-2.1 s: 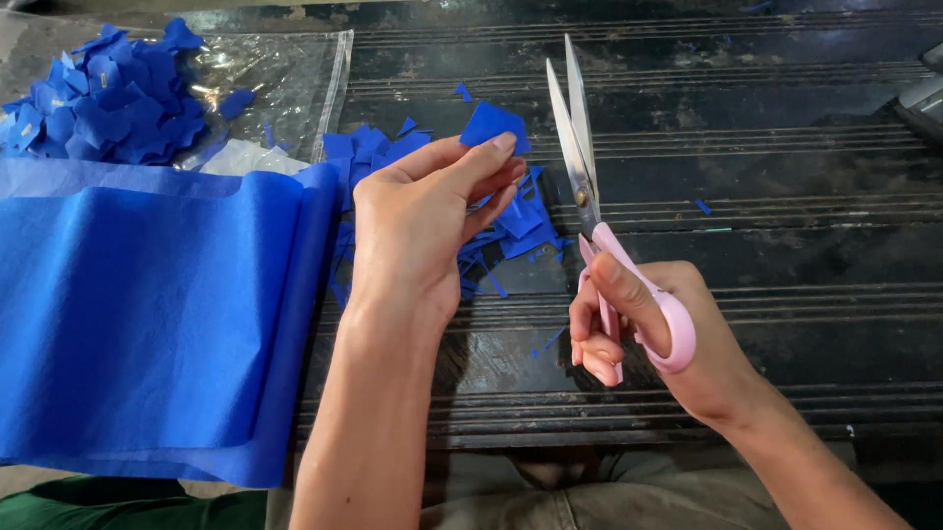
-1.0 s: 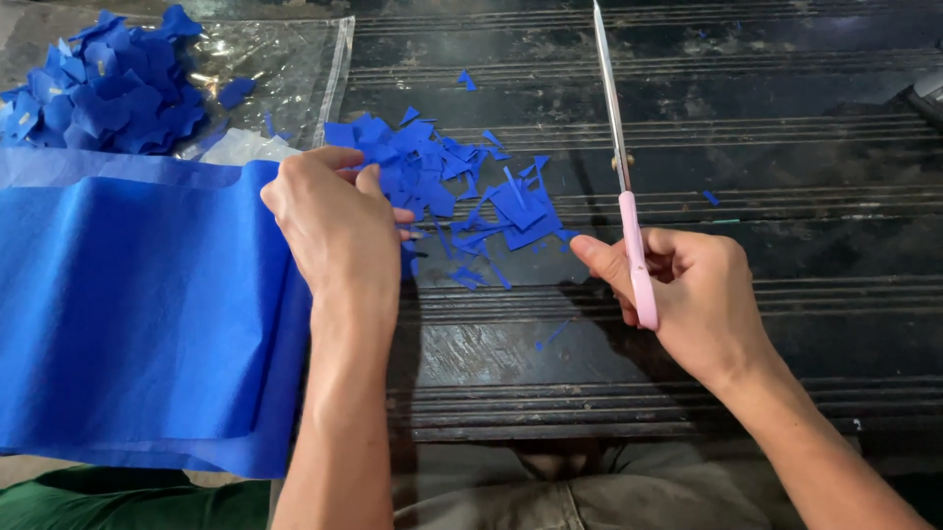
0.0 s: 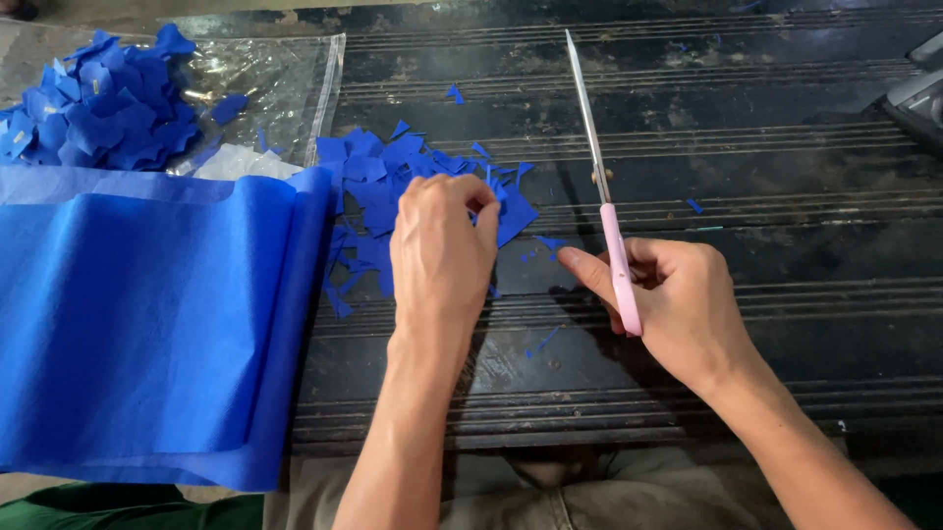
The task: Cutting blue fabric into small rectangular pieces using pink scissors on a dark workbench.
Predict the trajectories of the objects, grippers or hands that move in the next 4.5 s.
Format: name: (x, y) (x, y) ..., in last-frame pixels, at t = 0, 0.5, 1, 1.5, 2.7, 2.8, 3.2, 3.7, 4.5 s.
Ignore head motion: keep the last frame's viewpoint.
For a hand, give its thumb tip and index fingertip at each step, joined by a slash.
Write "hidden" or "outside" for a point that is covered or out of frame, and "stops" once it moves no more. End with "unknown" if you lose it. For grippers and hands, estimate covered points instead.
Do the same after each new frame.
pink-handled scissors: (606, 197) (604, 152) (626, 123) (625, 130) (557, 220) (553, 221) (549, 220) (554, 222) (556, 225)
small rectangular blue fabric piece: (495, 197) (523, 148) (540, 184) (561, 194) (500, 114) (495, 113) (495, 114) (502, 119) (500, 126)
left hand: (492, 207)/(490, 209) (493, 144)/(498, 154) (572, 197)/(568, 201) (574, 175)/(555, 144) (496, 122)/(484, 129) (492, 119)/(481, 129) (496, 120)/(484, 126) (499, 123)/(491, 132) (502, 130)/(494, 138)
right hand: (562, 260)/(634, 321) (567, 221)/(567, 255) (584, 173)/(598, 236) (588, 197)/(623, 248) (557, 274)/(564, 343) (551, 276)/(563, 354) (548, 276)/(561, 347) (553, 281)/(567, 348) (560, 286)/(586, 353)

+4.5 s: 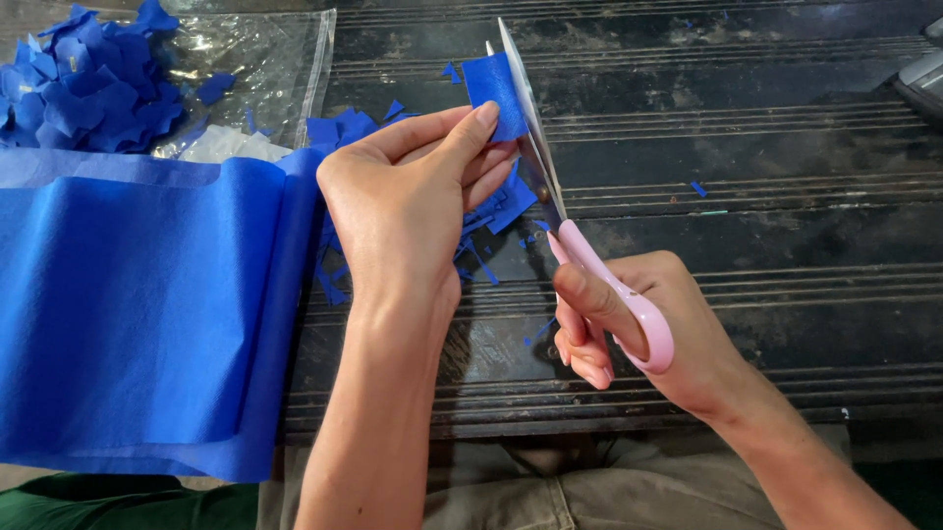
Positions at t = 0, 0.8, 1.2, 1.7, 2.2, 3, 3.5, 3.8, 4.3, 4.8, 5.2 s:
small rectangular blue fabric piece: (494, 97) (488, 103) (475, 103) (468, 101) (483, 96) (496, 99) (500, 100) (501, 100) (501, 101) (500, 105) (496, 107)
left hand: (497, 105)/(488, 115) (490, 115)/(479, 122) (455, 115)/(469, 111) (473, 120)/(446, 99) (486, 111)/(461, 99) (505, 113)/(481, 114) (511, 115)/(480, 115) stops
right hand: (558, 273)/(585, 344) (538, 282)/(595, 353) (566, 276)/(585, 347) (561, 281)/(573, 355) (564, 285)/(562, 353) (563, 268)/(557, 346) (560, 261)/(560, 345) (561, 262)/(560, 338) (564, 264)/(563, 337) (567, 262)/(575, 342) (546, 265)/(589, 348)

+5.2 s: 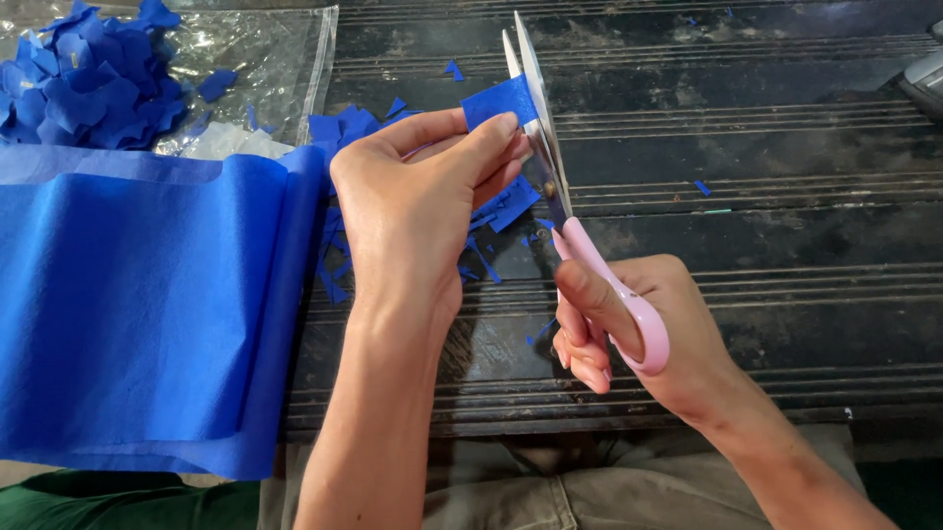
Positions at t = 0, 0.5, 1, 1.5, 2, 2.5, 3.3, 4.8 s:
pink-handled scissors: (558, 206) (580, 202) (554, 219) stops
small rectangular blue fabric piece: (500, 105) (481, 100) (483, 105) (490, 105) (488, 103) (496, 107) (493, 107) (489, 112)
left hand: (518, 115)/(482, 118) (481, 115)/(488, 117) (478, 119)/(467, 93) (481, 117)/(456, 86) (480, 113)/(454, 90) (489, 118)/(460, 97) (485, 115)/(450, 94) (483, 117)/(449, 99)
right hand: (550, 265)/(592, 349) (579, 243)/(592, 329) (566, 288)/(573, 361) (569, 293)/(576, 366) (567, 299)/(574, 365) (569, 288)/(577, 361) (564, 285)/(588, 356) (550, 292)/(600, 352)

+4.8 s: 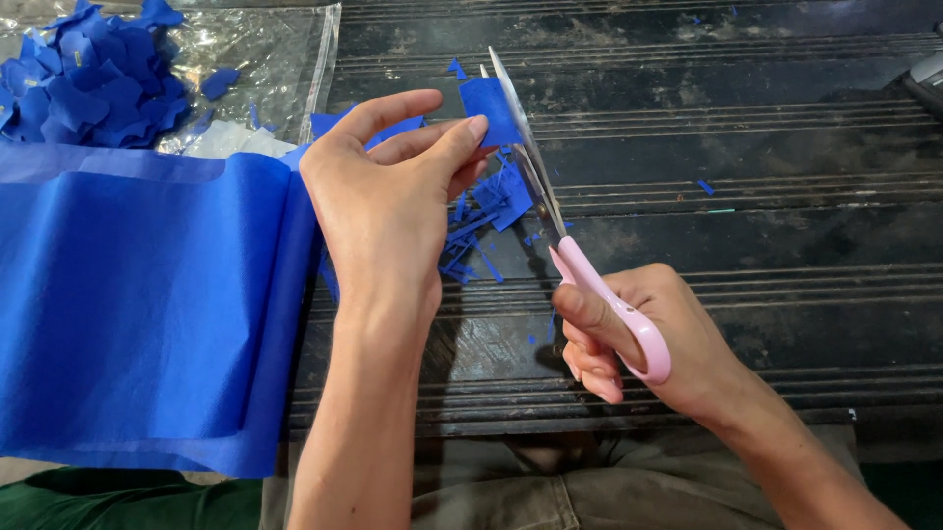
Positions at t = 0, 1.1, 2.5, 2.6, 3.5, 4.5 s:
pink-handled scissors: (554, 227) (548, 232) (568, 215) (572, 213) (570, 215) (586, 203)
small rectangular blue fabric piece: (491, 113) (467, 115) (509, 131) (513, 130) (512, 128) (498, 129)
left hand: (484, 119)/(450, 101) (451, 114)/(455, 102) (501, 124)/(499, 128) (503, 121)/(500, 123) (498, 119)/(499, 121) (485, 121)/(487, 126)
right hand: (551, 294)/(600, 353) (550, 312)/(602, 355) (574, 271)/(617, 338) (583, 269)/(613, 337) (587, 271)/(622, 339) (576, 273)/(622, 333)

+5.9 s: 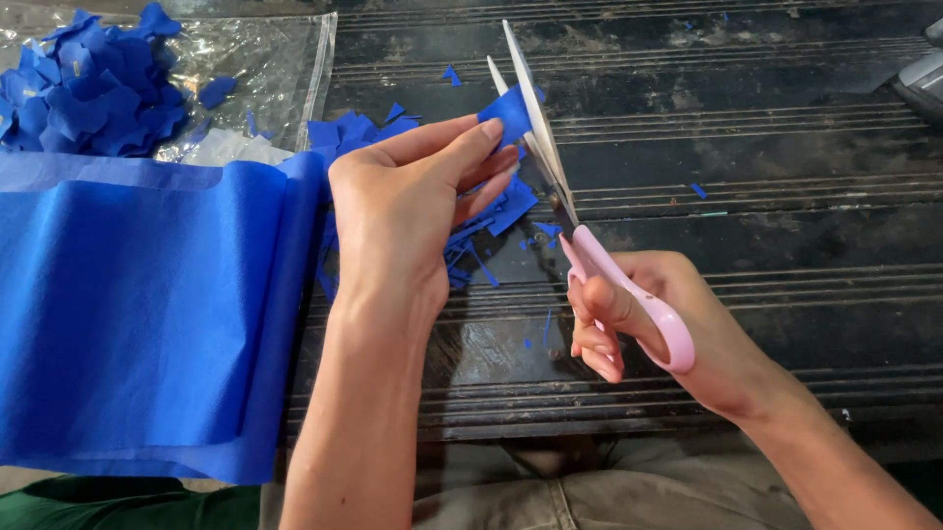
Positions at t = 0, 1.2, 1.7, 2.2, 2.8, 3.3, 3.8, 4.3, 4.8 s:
pink-handled scissors: (566, 215) (566, 215) (564, 219) (558, 229) (558, 225) (562, 223) (563, 223) (559, 230) (643, 73)
small rectangular blue fabric piece: (507, 115) (525, 118) (523, 124) (508, 117) (517, 125) (525, 127) (522, 128) (518, 126) (547, 111)
left hand: (500, 124)/(491, 124) (520, 127)/(509, 131) (515, 134)/(508, 135) (488, 128)/(486, 115) (495, 121)/(493, 122) (504, 124)/(501, 122) (505, 127)/(500, 125) (494, 122)/(489, 115) (526, 129)/(527, 127)
right hand: (582, 286)/(607, 328) (585, 277)/(603, 330) (567, 280)/(613, 333) (593, 303)/(605, 349) (593, 303)/(597, 342) (598, 292)/(603, 340) (591, 290)/(602, 341) (593, 298)/(597, 349) (575, 153)/(567, 181)

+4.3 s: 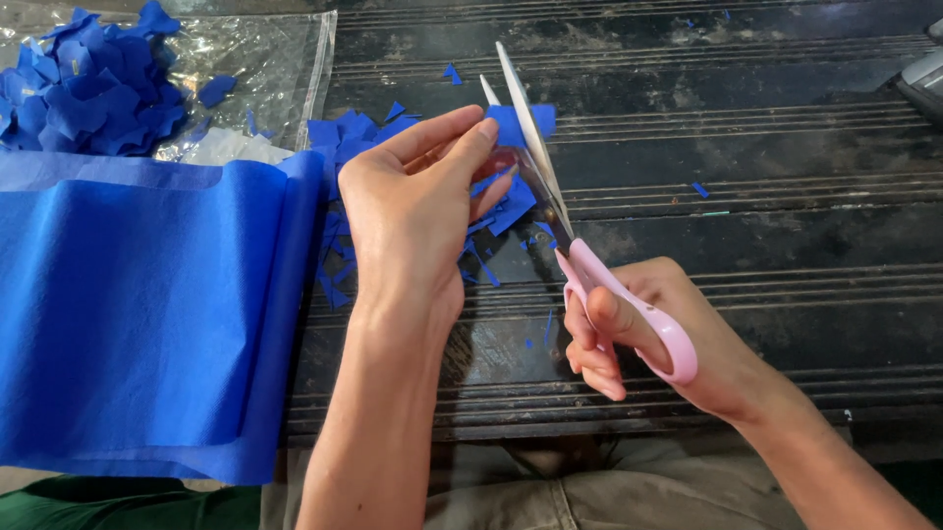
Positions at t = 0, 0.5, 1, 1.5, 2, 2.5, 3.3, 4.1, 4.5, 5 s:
pink-handled scissors: (560, 230) (645, 71) (633, 60) (632, 80) (596, 129) (574, 212) (563, 229) (564, 232) (562, 232) (657, 140)
small rectangular blue fabric piece: (519, 125) (548, 110) (552, 129) (506, 103) (517, 138) (479, 135) (495, 132) (496, 138) (493, 139) (490, 132)
left hand: (495, 121)/(489, 114) (527, 128)/(528, 126) (548, 127)/(553, 153) (501, 100)/(514, 131) (499, 133)/(516, 131) (489, 136)/(481, 125) (520, 139)/(514, 138) (522, 142)/(515, 143) (519, 143)/(512, 147) (479, 129)/(510, 145)
right hand: (594, 298)/(598, 350) (576, 152)/(568, 180) (565, 149)/(565, 172) (568, 161)/(596, 195) (553, 211)/(607, 270) (617, 293)/(581, 330) (595, 318)/(590, 346) (595, 315)/(603, 354) (576, 314)/(611, 353) (608, 220)/(616, 263)

